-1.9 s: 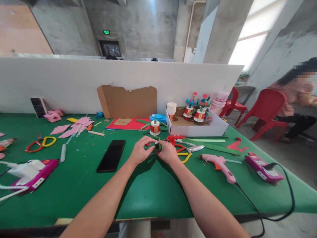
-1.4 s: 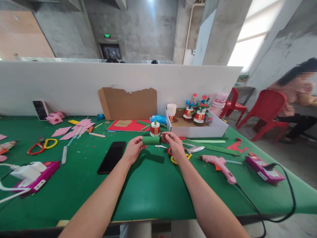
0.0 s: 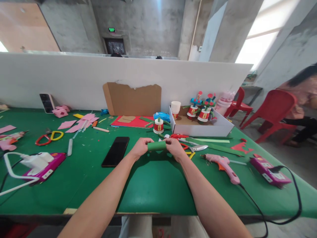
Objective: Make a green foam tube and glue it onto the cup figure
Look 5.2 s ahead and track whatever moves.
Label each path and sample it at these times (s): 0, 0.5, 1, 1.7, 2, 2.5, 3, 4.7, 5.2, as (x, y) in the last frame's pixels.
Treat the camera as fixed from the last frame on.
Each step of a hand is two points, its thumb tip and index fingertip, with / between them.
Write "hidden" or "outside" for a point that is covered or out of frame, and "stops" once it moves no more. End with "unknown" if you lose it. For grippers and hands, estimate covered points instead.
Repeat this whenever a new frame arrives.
green foam tube: (157, 146) (157, 142) (157, 146) (159, 147) (156, 144) (154, 146) (157, 143) (151, 133) (176, 132)
left hand: (153, 147)/(155, 147) (151, 142)/(153, 143) (153, 147)/(156, 145) (153, 147)/(155, 146) (151, 144)/(153, 144) (153, 148)/(156, 146) (152, 143)/(152, 145) (153, 139)/(152, 139) (161, 144)/(162, 146)
right hand: (160, 145)/(160, 145) (160, 143)/(160, 145) (160, 146)/(157, 144) (164, 149)/(157, 145) (164, 145)/(160, 145) (162, 145)/(161, 147) (166, 143)/(165, 145) (161, 135)/(158, 132) (172, 130)/(170, 128)

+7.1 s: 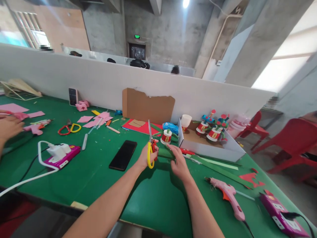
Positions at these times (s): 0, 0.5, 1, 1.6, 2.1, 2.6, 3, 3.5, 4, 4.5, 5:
green foam tube: (165, 153) (167, 153) (175, 152) (189, 147) stops
large scissors with yellow and red handles: (151, 142) (153, 145) (157, 146) (165, 153) stops
left hand: (160, 152)/(158, 142) (157, 150)/(157, 140) (160, 150)/(161, 143) (164, 158)/(166, 152) (166, 159)/(167, 152) (165, 160)/(166, 153) (166, 160)/(166, 154) stops
right hand: (174, 162)/(167, 146) (176, 150)/(176, 154) (176, 151)/(176, 155) (191, 146)/(189, 148) (190, 147)/(189, 147) (189, 148)/(187, 148) (188, 148)/(187, 148) (188, 148)/(187, 148) (194, 146)/(188, 150) (193, 146)/(190, 148) (191, 147)/(188, 147)

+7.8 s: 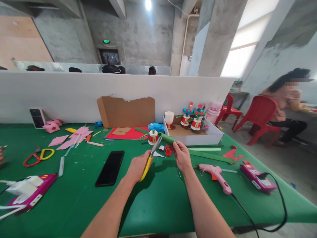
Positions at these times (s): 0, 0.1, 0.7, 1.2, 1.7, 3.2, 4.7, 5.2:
green foam tube: (168, 139) (168, 140) (169, 156) (165, 155) (166, 156) (165, 158) (167, 159) (169, 164)
large scissors with yellow and red handles: (151, 153) (151, 154) (146, 173) (144, 175) (145, 175) (145, 177) (146, 180) (147, 181)
left hand: (151, 158)/(151, 155) (151, 158)/(151, 155) (143, 180)/(144, 175) (142, 181)/(144, 175) (143, 182)/(145, 176) (145, 183)/(146, 177) (145, 185)/(146, 179) (144, 187)/(146, 182)
right hand: (173, 142)/(172, 143) (174, 142)/(172, 143) (176, 156)/(174, 158) (170, 157)/(168, 157) (171, 158)/(169, 158) (171, 161)/(169, 162) (173, 163)/(172, 166) (177, 162)/(173, 166)

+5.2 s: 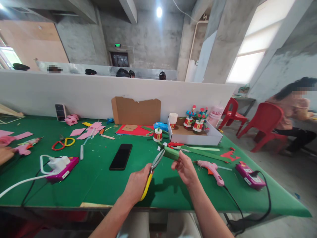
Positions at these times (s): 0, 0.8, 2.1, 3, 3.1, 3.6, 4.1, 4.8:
green foam tube: (171, 153) (172, 153) (171, 154) (172, 155) (172, 155) (171, 155) (171, 155) (165, 137)
large scissors with yellow and red handles: (152, 169) (152, 170) (151, 171) (151, 171) (151, 171) (152, 171) (151, 170) (144, 136)
left hand: (149, 172)/(150, 169) (150, 173)/(151, 169) (148, 174)/(150, 170) (149, 174)/(151, 169) (149, 174)/(151, 169) (148, 173)/(151, 170) (149, 173)/(151, 169) (150, 138)/(148, 134)
right hand: (178, 151)/(174, 156) (175, 155)/(172, 155) (175, 155)/(172, 160) (175, 158)/(172, 158) (175, 158)/(172, 158) (174, 158)/(171, 159) (173, 158)/(170, 158) (170, 136)/(170, 138)

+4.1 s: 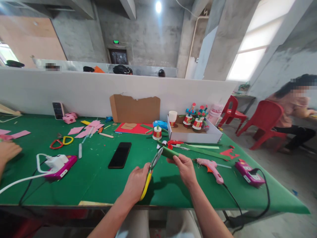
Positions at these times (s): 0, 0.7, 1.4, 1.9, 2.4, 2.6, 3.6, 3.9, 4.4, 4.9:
green foam tube: (170, 153) (164, 135) (161, 141) (163, 149) (163, 152) (161, 148) (151, 138) (154, 138) (158, 138) (170, 141)
large scissors with yellow and red handles: (151, 169) (143, 134) (150, 140) (155, 144) (150, 141) (148, 139) (138, 136) (139, 137) (143, 140) (152, 143)
left hand: (148, 171)/(150, 167) (150, 136)/(147, 133) (158, 143)/(156, 138) (159, 148)/(158, 140) (159, 147)/(157, 141) (157, 145)/(154, 139) (149, 139)/(144, 134) (151, 140)/(145, 135) (154, 142)/(151, 136) (158, 145)/(157, 141)
right hand: (172, 156)/(170, 156) (169, 134)/(169, 136) (166, 138)/(166, 142) (159, 144)/(158, 144) (157, 146)/(156, 147) (162, 142)/(159, 143) (166, 140)/(166, 141) (159, 144)/(161, 141) (159, 142)/(159, 135) (165, 139)/(166, 135)

